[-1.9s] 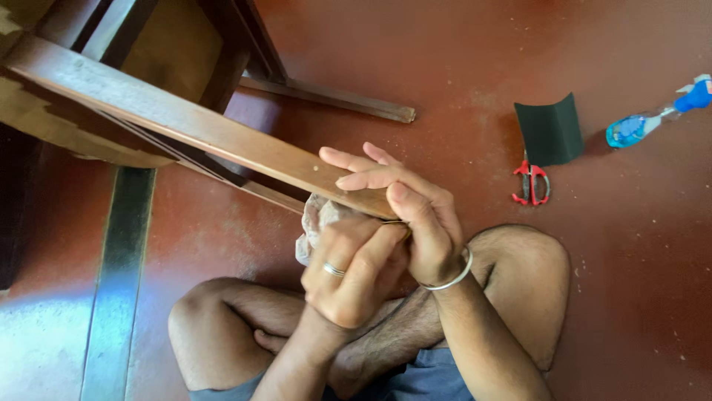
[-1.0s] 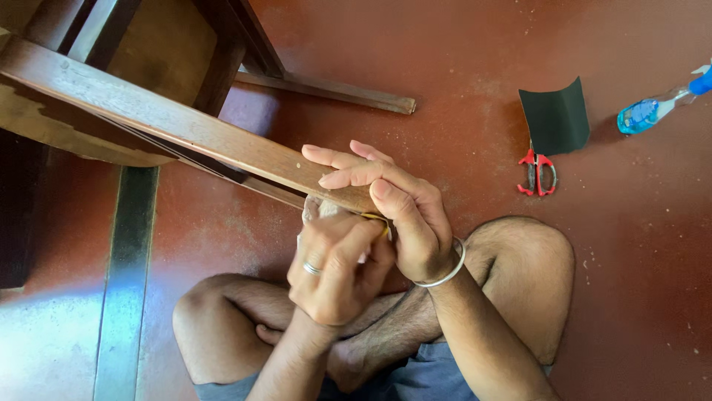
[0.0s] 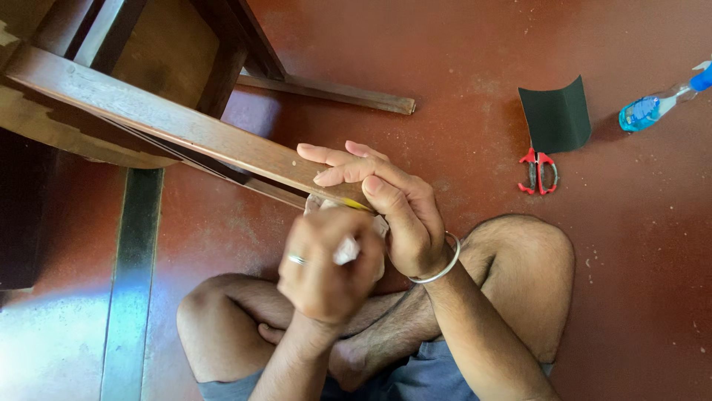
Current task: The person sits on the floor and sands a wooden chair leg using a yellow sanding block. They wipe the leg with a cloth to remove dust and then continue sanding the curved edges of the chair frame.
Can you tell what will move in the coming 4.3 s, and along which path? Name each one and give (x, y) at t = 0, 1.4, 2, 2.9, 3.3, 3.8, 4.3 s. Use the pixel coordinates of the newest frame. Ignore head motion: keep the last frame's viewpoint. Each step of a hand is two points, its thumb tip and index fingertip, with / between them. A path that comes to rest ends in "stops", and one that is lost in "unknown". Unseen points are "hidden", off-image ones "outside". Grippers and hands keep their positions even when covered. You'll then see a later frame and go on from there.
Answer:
small yellow-backed sandpaper piece: (356, 205) (311, 190) (307, 187) (302, 189) (284, 181) (293, 183) (306, 191)
left hand: (361, 211)/(351, 210) (326, 195)/(312, 191) (325, 197)/(315, 195) (308, 190)/(297, 190) (296, 185)/(287, 183) (300, 187)/(285, 186) (311, 195)/(302, 193)

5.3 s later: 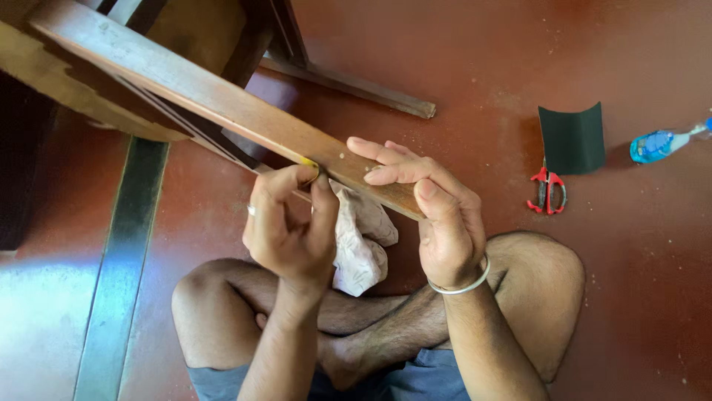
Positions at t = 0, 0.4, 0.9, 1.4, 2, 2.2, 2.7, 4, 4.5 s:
small yellow-backed sandpaper piece: (310, 167) (390, 208) (383, 203) (399, 218) (399, 221) (396, 224) hidden (397, 231) (416, 239)
left hand: (327, 178)/(320, 172) (388, 217)/(381, 208) (391, 210)/(386, 205) (407, 219)/(397, 216) (402, 220)/(397, 219) (400, 219)/(395, 218) (378, 219)/(369, 222) (406, 226)/(399, 222) (416, 228)/(413, 225)
right hand: (428, 183)/(376, 188) (429, 181)/(373, 185) (428, 179)/(372, 178) (427, 181)/(369, 183) (426, 182)/(371, 186) (429, 185)/(371, 186) (432, 184)/(374, 189) (447, 186)/(373, 194) (452, 188)/(374, 199)

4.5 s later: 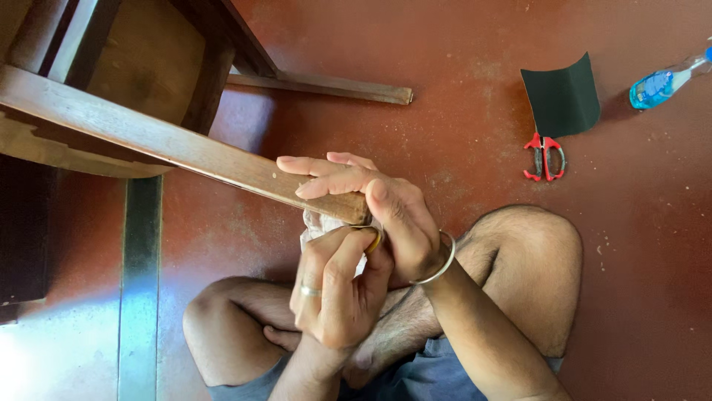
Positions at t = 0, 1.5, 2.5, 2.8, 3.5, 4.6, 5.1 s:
small yellow-backed sandpaper piece: (373, 235) (295, 235) hidden hidden (275, 239) stops
whitish cloth rag: (323, 227) (337, 241) (322, 247) (265, 213) (115, 144) (336, 215) (312, 187)
left hand: (368, 224)/(359, 224) (291, 234)/(285, 231) (280, 218)/(288, 206) (248, 223)/(254, 206) (140, 134)/(62, 126) (378, 208)/(368, 199) (339, 180)/(318, 162)
right hand: (384, 180)/(315, 202) (341, 250)/(358, 240) (337, 241)/(340, 237) (315, 215)/(306, 190) (334, 179)/(321, 186) (399, 184)/(381, 166) (370, 171)/(340, 160)

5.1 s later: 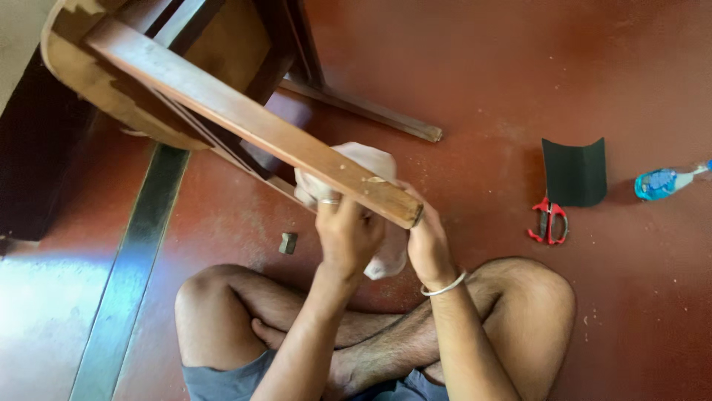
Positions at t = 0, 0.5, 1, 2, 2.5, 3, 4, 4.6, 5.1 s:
small yellow-backed sandpaper piece: (288, 243) (288, 243) (288, 243) hidden hidden hidden hidden (306, 194) (316, 200)
whitish cloth rag: (356, 200) (369, 257) (333, 253) (337, 280) (337, 280) (308, 234) (326, 223) (342, 247) (332, 249)
wooden chair: (211, 91) (211, 91) (211, 91) (238, 109) (222, 128) (281, 133) stops
left hand: (381, 200)/(367, 180) (364, 216)/(365, 205) (401, 225)/(410, 194) (298, 158)/(301, 142) (354, 182)/(353, 158) (277, 207)/(273, 211) (324, 222)/(329, 225) (299, 203)/(307, 202) (313, 211)/(317, 213)
right hand: (412, 198)/(384, 183) (376, 244)/(371, 240) (358, 251)/(346, 238) (370, 239)/(390, 180) (496, 224)/(455, 176) (318, 254)/(305, 230) (330, 205)/(337, 202) (338, 228)/(344, 215) (331, 204)/(334, 195)

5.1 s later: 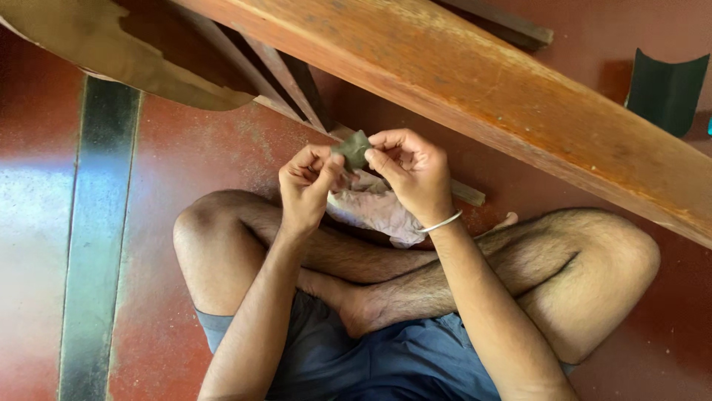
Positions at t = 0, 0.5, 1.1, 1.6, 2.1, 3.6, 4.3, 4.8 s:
small yellow-backed sandpaper piece: (353, 150) (351, 157) (357, 173) (358, 162) (387, 143) (349, 134) (200, 71) (185, 82)
left hand: (340, 160)/(343, 161) (352, 171)/(354, 162) (347, 167)/(345, 160) (339, 161)/(332, 158) (380, 218)/(394, 187) (116, 114)/(52, 105) (168, 170)/(127, 153) (182, 155)/(122, 152)
right hand: (369, 154)/(372, 140) (361, 162)/(363, 152) (356, 173)/(357, 163) (359, 167)/(360, 162) (398, 144)/(388, 144) (423, 155)/(347, 127) (231, 95)/(183, 79) (203, 65)/(171, 60)

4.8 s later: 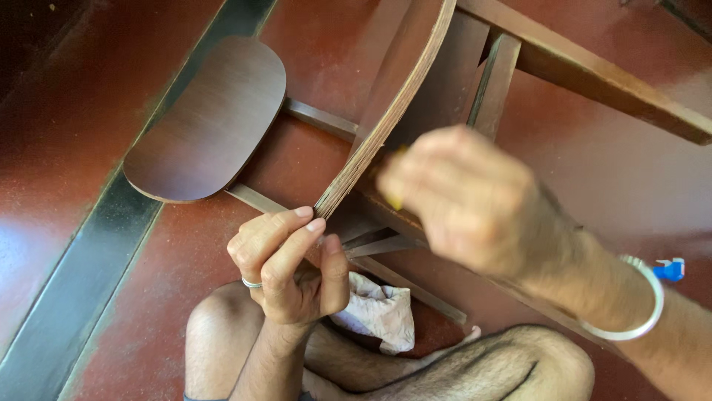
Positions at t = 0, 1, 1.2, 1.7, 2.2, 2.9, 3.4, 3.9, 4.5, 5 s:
small yellow-backed sandpaper piece: (394, 196) (372, 178) (372, 189) (381, 174) (384, 171) (377, 178) (372, 183) hidden hidden (391, 180)
left hand: (330, 232)/(317, 227) (333, 230)/(333, 226) (334, 231)/(333, 227) (337, 234)/(336, 228) (344, 233)/(337, 223) (349, 235)/(338, 222) (348, 233)/(339, 224) (346, 233)/(336, 221) stops
right hand: (410, 190)/(392, 183) (397, 184)/(377, 185) (400, 197)/(375, 187) (392, 216)/(366, 183) (390, 204)/(367, 180) (398, 208)/(362, 190) (393, 220)/(365, 199) (385, 200)/(372, 189) (401, 184)/(379, 180) (431, 194)/(401, 185)

